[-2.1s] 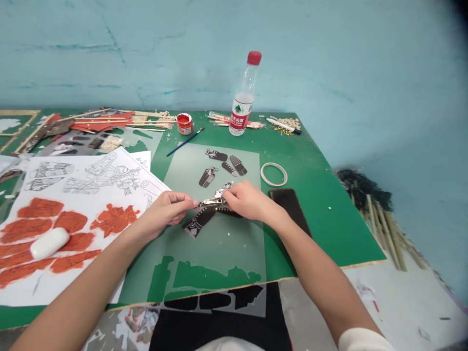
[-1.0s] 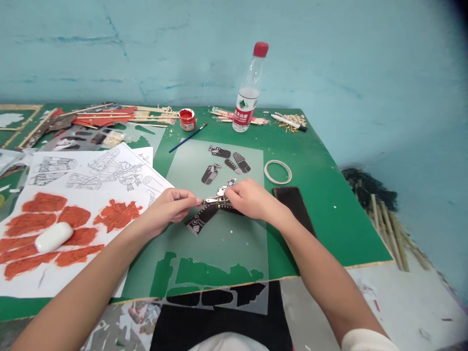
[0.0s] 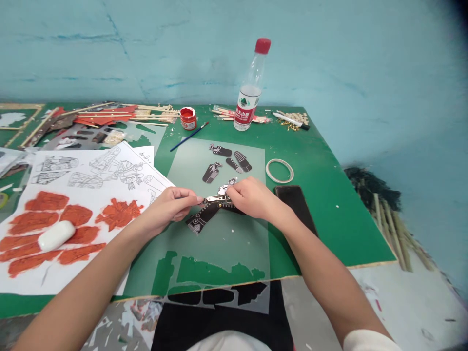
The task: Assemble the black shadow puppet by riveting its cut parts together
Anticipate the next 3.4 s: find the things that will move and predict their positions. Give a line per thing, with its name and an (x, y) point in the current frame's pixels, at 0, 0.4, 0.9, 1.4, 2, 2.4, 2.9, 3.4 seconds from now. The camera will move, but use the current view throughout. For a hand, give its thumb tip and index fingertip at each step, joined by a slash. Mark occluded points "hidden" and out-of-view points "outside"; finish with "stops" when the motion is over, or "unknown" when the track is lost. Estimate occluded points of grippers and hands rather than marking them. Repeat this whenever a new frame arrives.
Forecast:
long black puppet piece with white back: (203, 201) (203, 200) (187, 200) (187, 202) (187, 201) (189, 194) stops
left hand: (204, 198)/(197, 208) (204, 197)/(196, 208) (202, 201)/(203, 204) (202, 200)/(205, 206) (202, 200)/(205, 204) (204, 192)/(205, 199) stops
right hand: (229, 189)/(243, 203) (229, 187)/(241, 204) (235, 182)/(242, 199) (236, 182)/(242, 197) (237, 181)/(243, 198) (230, 181)/(242, 199) stops

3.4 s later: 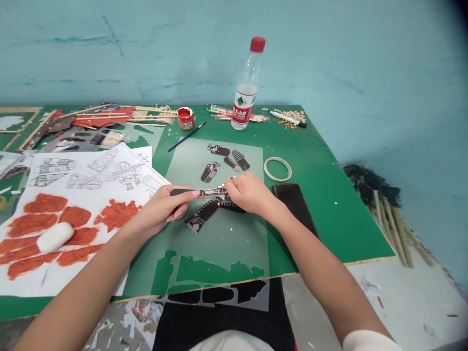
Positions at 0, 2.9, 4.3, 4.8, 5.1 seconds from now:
silver hole punch pliers: (220, 191) (243, 179) (238, 175) (235, 181) (233, 188)
long black puppet piece with white back: (187, 192) (236, 147) (233, 138) (223, 148) (221, 153)
left hand: (201, 191)/(201, 199) (268, 207)/(252, 172) (252, 191)/(247, 188) (242, 189)/(257, 183) (255, 200)/(252, 201)
right hand: (227, 182)/(242, 194) (218, 183)/(232, 193) (215, 180)/(227, 192) unknown

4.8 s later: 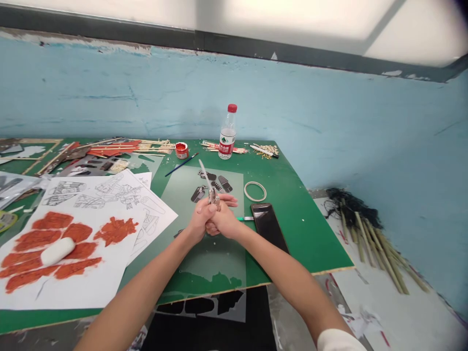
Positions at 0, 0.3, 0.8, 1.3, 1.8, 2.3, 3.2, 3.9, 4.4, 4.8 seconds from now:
silver hole punch pliers: (214, 199) (213, 205) (216, 191) (213, 203) (211, 205) (211, 205) (219, 197) (225, 190) (230, 191) (230, 191)
long black puppet piece with white back: (205, 175) (205, 179) (210, 169) (183, 192) (179, 195) (177, 197) (186, 230) (190, 207) (186, 208) (173, 209)
green craft knife: (245, 218) (245, 218) (245, 218) (245, 218) (245, 218) (245, 218) (245, 218) (245, 218) (224, 230) (229, 222)
left hand: (217, 204)/(232, 201) (225, 212)/(226, 215) (221, 197)/(227, 194) (197, 195)/(199, 196) (190, 195)/(189, 214) (190, 196)/(196, 204) (191, 220)/(200, 211) (196, 201)/(195, 201) (194, 201)/(194, 202) (184, 198)/(186, 197)

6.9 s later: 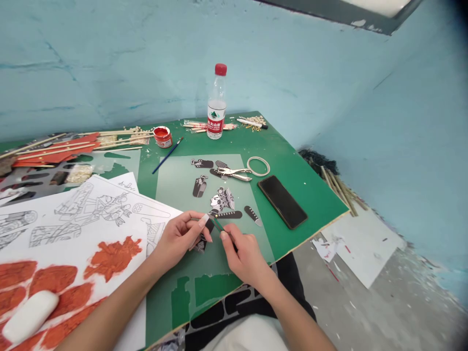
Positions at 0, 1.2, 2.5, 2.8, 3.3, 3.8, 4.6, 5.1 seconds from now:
left hand: (207, 218)/(209, 221) (206, 219)/(206, 224) (207, 220)/(207, 224) (204, 219)/(204, 221) (202, 221)/(207, 222) (205, 219)/(208, 217) (207, 221)/(207, 228) (205, 221)/(204, 231)

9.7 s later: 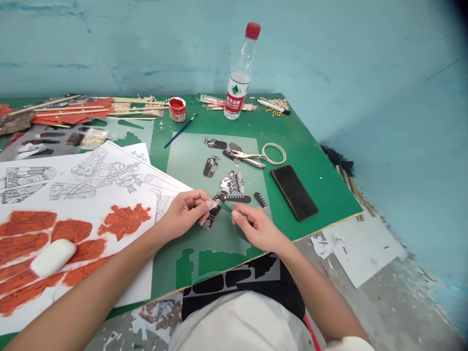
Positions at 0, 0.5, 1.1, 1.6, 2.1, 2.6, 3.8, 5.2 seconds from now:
green craft knife: (233, 212) (232, 212) (234, 212) (236, 213) (236, 223) (239, 219) (239, 223) (228, 213)
left hand: (217, 202)/(211, 212) (216, 202)/(209, 212) (215, 203)/(210, 213) (215, 206)/(209, 215) (217, 210)/(208, 218) (219, 208)/(214, 217) (218, 208)/(215, 216) (220, 214)/(221, 217)
right hand: (231, 214)/(237, 226) (232, 213)/(237, 226) (234, 213)/(241, 227) (235, 214)/(243, 227) (236, 223)/(246, 234) (239, 222)/(239, 232) (240, 227)/(240, 237) (225, 215)/(225, 211)

